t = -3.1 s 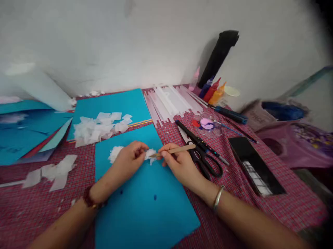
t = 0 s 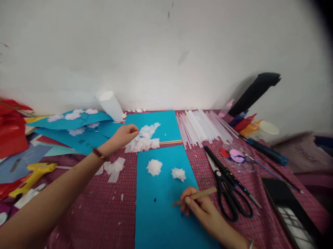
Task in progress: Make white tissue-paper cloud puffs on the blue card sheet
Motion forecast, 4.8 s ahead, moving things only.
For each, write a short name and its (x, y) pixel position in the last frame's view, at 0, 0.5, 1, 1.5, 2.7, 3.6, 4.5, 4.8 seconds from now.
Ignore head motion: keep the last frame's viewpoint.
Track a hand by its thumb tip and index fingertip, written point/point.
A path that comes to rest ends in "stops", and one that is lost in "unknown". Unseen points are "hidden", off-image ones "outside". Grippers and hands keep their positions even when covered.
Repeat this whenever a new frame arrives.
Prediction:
flat wooden craft stick: (196, 196) (202, 199) (203, 190) (204, 186) (203, 195) (205, 194) (205, 188) (205, 186)
small white tissue square: hidden hidden (170, 167) (173, 182) (176, 179) hidden hidden hidden
left hand: (140, 133)/(139, 136) (158, 124)/(157, 126) (169, 165)/(168, 167) (172, 181)/(175, 177) (176, 173)/(178, 175) (165, 179)/(179, 166) (159, 142)/(157, 141) (154, 139)/(151, 139)
right hand: (185, 197)/(183, 203) (191, 196)/(186, 204) (192, 188)/(186, 187) (193, 183)/(187, 180) (190, 188)/(184, 188) (192, 189)/(186, 190) (192, 183)/(186, 183) (193, 182)/(187, 182)

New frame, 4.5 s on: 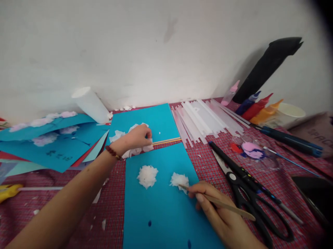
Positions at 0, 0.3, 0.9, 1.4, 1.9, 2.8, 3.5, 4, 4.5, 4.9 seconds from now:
flat wooden craft stick: (216, 201) (216, 197) (215, 190) (219, 191) (220, 190) (218, 207) (228, 202) (221, 194) (218, 200) (213, 193)
small white tissue square: hidden (143, 130) (162, 206) (169, 201) (180, 196) (178, 189) (179, 187) hidden hidden hidden
left hand: (150, 140)/(149, 140) (142, 138)/(139, 139) (162, 203)/(160, 207) (168, 196)/(170, 201) (175, 195)/(177, 194) (175, 194)/(179, 175) (178, 180)/(177, 173) (172, 193)/(173, 197) (176, 181)/(176, 186) (164, 167)/(165, 162)
right hand: (196, 194)/(188, 195) (198, 193)/(189, 193) (199, 187)/(193, 187) (200, 188)/(195, 191) (201, 187)/(197, 189) (198, 199)/(191, 202) (208, 194)/(201, 198) (203, 190)/(196, 190) (201, 197)/(193, 198) (199, 191)/(191, 190)

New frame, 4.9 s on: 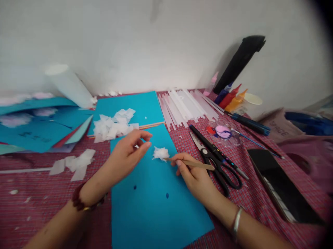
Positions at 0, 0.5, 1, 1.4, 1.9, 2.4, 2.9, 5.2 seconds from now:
small white tissue square: hidden hidden hidden hidden (118, 109) (150, 156) (162, 164) hidden
left hand: (149, 143)/(151, 141) (122, 112)/(124, 115) (121, 114)/(124, 115) (122, 116)/(123, 117) (117, 108)/(117, 111) (148, 152)/(151, 156) (158, 162)/(158, 162) (130, 114)/(130, 113)

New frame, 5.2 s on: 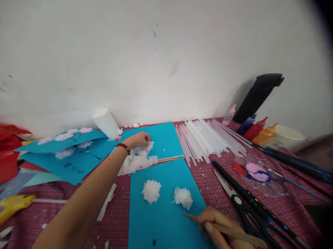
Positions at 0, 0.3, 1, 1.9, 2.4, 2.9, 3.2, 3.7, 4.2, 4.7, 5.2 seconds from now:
flat wooden craft stick: hidden hidden (223, 227) (232, 237) (210, 248) (228, 218) (225, 213) (222, 208) (223, 217) (221, 222) (238, 227)
small white tissue square: (150, 145) (144, 138) (144, 171) (143, 195) outside (175, 204) (175, 224) (182, 227) (187, 211) (186, 205) hidden
left hand: (148, 145)/(148, 144) (146, 142)/(143, 139) (140, 163)/(144, 162) (140, 195)/(137, 203) outside (175, 204)/(176, 209) (171, 216)/(171, 219) (178, 214)/(183, 222) (181, 200)/(183, 195) (172, 204)/(181, 192) (171, 215)/(184, 207)

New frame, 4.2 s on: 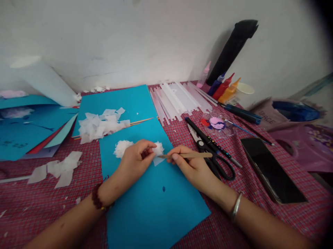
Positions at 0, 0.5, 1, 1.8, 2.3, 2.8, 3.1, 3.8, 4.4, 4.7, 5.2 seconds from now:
flat wooden craft stick: (186, 156) (184, 159) (195, 158) (190, 159) (188, 158) (183, 165) (187, 161) (185, 164) (181, 168) (192, 161) (190, 162)
small white tissue square: hidden hidden hidden (120, 112) (118, 100) (144, 155) (150, 183) (156, 154) (155, 155) hidden hidden
left hand: (153, 152)/(155, 148) (145, 157)/(153, 146) (143, 164)/(155, 156) (116, 113)/(122, 109) (120, 102)/(116, 104) (143, 154)/(140, 159) (149, 172)/(149, 178) (152, 156)/(156, 152) (152, 166)/(153, 142) (154, 167)/(155, 142) (103, 108)/(103, 109)
right hand: (174, 155)/(169, 160) (171, 158)/(164, 159) (180, 153)/(177, 161) (177, 159)/(172, 167) (174, 159)/(169, 165) (172, 164)/(165, 163) (174, 158)/(167, 156) (174, 161)/(166, 163) (171, 164)/(163, 164) (180, 160)/(171, 162) unknown

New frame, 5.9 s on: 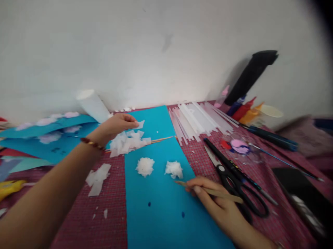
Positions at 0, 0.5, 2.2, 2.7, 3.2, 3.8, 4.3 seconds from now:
flat wooden craft stick: (210, 192) (209, 192) (187, 188) (199, 190) (212, 192) (213, 195) (197, 197)
small white tissue square: (139, 124) (162, 171) hidden hidden hidden hidden hidden
small white tissue square: hidden hidden hidden hidden hidden (139, 129) (152, 156)
left hand: (142, 127)/(138, 129) (161, 165)/(163, 172) (166, 188)/(180, 168) (142, 135)/(142, 130) (140, 131)/(139, 131) (136, 129)/(135, 130) (154, 153)/(152, 154)
right hand: (196, 189)/(187, 191) (194, 186)/(186, 182) (196, 199)/(185, 194) unknown

